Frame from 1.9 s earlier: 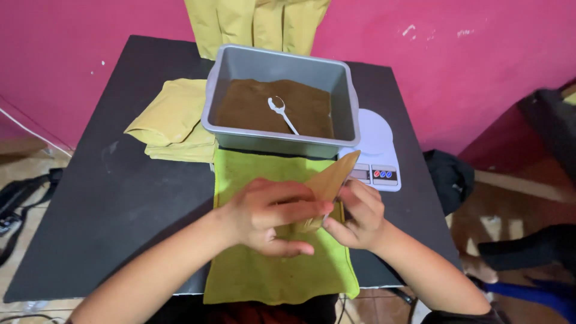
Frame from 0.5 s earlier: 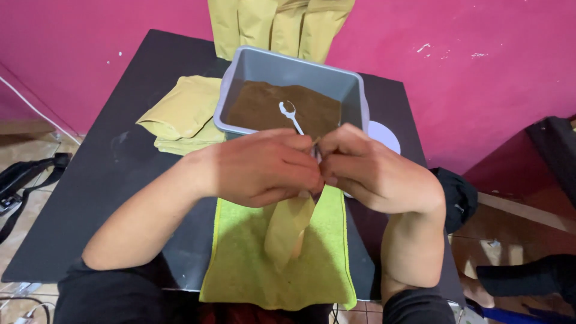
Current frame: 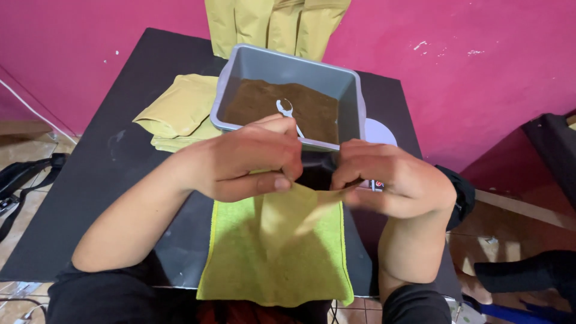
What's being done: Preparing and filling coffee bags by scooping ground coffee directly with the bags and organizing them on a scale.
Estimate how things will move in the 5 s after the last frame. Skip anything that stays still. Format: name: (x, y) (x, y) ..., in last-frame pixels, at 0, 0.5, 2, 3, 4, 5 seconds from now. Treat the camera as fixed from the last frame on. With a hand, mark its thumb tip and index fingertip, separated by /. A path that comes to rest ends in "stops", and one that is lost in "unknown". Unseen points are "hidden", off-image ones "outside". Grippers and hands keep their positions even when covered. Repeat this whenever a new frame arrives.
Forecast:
yellow kraft coffee pouch: (301, 209) (304, 203) (291, 162) (313, 168) (307, 207) (303, 190)
left hand: (288, 187)/(289, 188) (302, 243)/(306, 179) (262, 221)/(275, 173) (282, 201)/(281, 185) (284, 210)/(288, 194) (281, 207)/(278, 192)
right hand: (343, 192)/(339, 196) (343, 209)/(339, 210) (289, 212)/(295, 178) (290, 199)/(297, 174) (300, 215)/(299, 182) (296, 220)/(297, 191)

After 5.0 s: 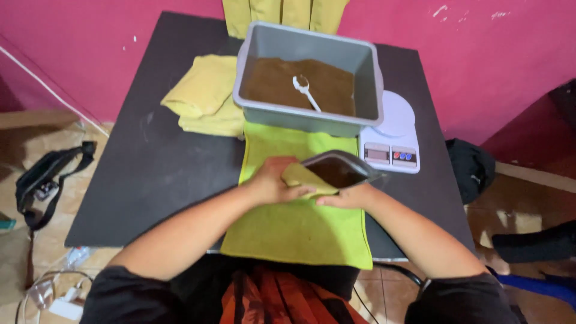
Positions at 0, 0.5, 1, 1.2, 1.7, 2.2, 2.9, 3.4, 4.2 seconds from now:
yellow kraft coffee pouch: (326, 175) (333, 175) (331, 173) (329, 173) (335, 192) (324, 189) (320, 167) (317, 176) (322, 153)
left hand: (307, 193)/(302, 177) (312, 196)/(305, 177) (312, 190)/(305, 179) (313, 192)/(306, 173) (311, 178)/(314, 176) (314, 182)/(313, 165) (318, 171)/(310, 165) (305, 178)/(299, 169) (292, 152)/(289, 159)
right hand: (318, 204)/(317, 176) (318, 201)/(329, 172) (313, 193)/(323, 171) (313, 190)/(328, 170) (325, 201)/(332, 182) (321, 194)/(325, 179) (315, 172)/(324, 164) (316, 178)/(321, 157) (339, 189)/(328, 158)

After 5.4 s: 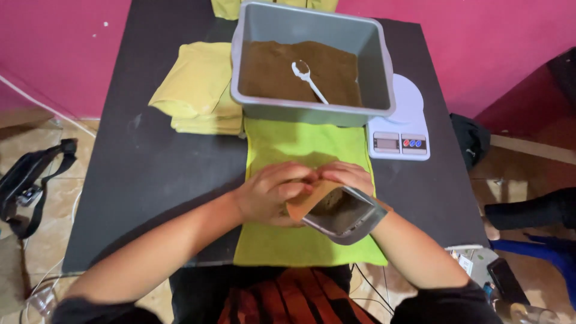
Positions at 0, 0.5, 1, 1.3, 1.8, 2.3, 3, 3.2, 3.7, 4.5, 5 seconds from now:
yellow kraft coffee pouch: (333, 207) (332, 175) (320, 133) (395, 102) (397, 36) (388, 54) (398, 29) (406, 33) (406, 24) (405, 26) (403, 35)
left hand: (310, 221)/(313, 184) (285, 193)/(280, 191) (293, 190)/(290, 175) (289, 202)/(303, 170) (294, 197)/(309, 171) (296, 183)/(304, 176) (287, 194)/(298, 189) (287, 196)/(297, 186) (284, 195)/(294, 187) stops
right hand: (335, 200)/(324, 174) (321, 214)/(319, 198) (323, 187)/(311, 169) (416, 140)/(397, 120) (428, 5)/outside (408, 79)/(424, 45) (427, 16)/(434, 39) (438, 20)/(444, 42) (438, 23)/(448, 53) (431, 41)/(461, 72) (429, 39)/(451, 77)

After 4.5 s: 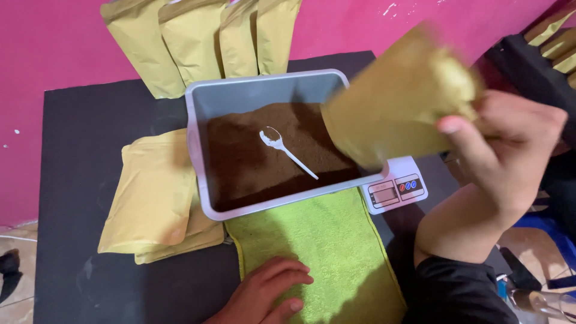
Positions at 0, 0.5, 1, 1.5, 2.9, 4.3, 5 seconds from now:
yellow kraft coffee pouch: (398, 101) (397, 110) (407, 91) (424, 81) (406, 119) (408, 117) (432, 94)
left hand: (302, 305)/(309, 284) (302, 305)/(309, 284) (300, 303)/(309, 283) (300, 309)/(308, 285) (304, 318)/(310, 293) (302, 314)/(308, 290) (299, 304)/(305, 283)
right hand: (434, 119)/(477, 148) (430, 114)/(466, 154) (447, 111)/(484, 152) (488, 99)/(513, 150) (456, 134)/(500, 166) (455, 136)/(487, 164) (475, 116)/(510, 158)

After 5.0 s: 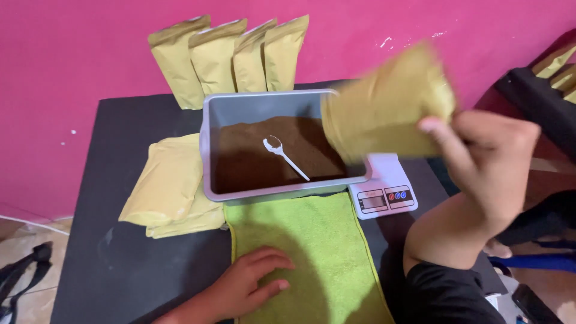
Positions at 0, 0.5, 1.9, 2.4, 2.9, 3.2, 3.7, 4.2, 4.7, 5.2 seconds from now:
yellow kraft coffee pouch: (387, 104) (377, 121) (335, 252) (271, 239) (279, 242) (284, 238) (280, 249) (277, 248) stops
left hand: (283, 285)/(290, 268) (308, 233)/(304, 192) (293, 237)/(302, 232) (227, 223)/(241, 194) (311, 256)/(298, 215) (299, 251)/(310, 234) (299, 266)/(309, 270) (316, 281)/(320, 272) (313, 283)/(320, 270) (304, 283)/(323, 269)
right hand: (423, 122)/(455, 157) (353, 213)/(355, 218) (329, 247)/(324, 233) (343, 198)/(340, 215) (322, 242)/(316, 233) (339, 225)/(332, 224) (338, 250)/(331, 258) (344, 242)/(331, 251) (352, 256)/(331, 251) (338, 248)/(327, 246)

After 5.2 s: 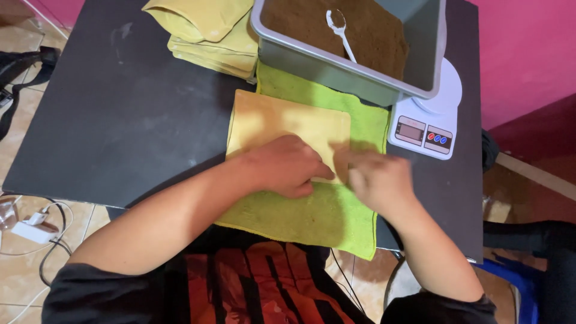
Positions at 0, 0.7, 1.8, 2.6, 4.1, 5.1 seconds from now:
yellow kraft coffee pouch: (288, 137) (291, 137) (299, 144) (299, 141) outside outside
yellow kraft coffee pouch: hidden hidden hidden hidden outside (363, 14)
left hand: (303, 180)/(326, 178) (304, 179)/(331, 178) (323, 197)/(325, 182) (313, 173)/(320, 115) (244, 76)/(236, 75) (230, 92)/(229, 75)
right hand: (355, 160)/(342, 157) (350, 144)/(335, 139) (349, 131)/(338, 131) (362, 157)/(346, 160) (447, 62)/(445, 56) unknown

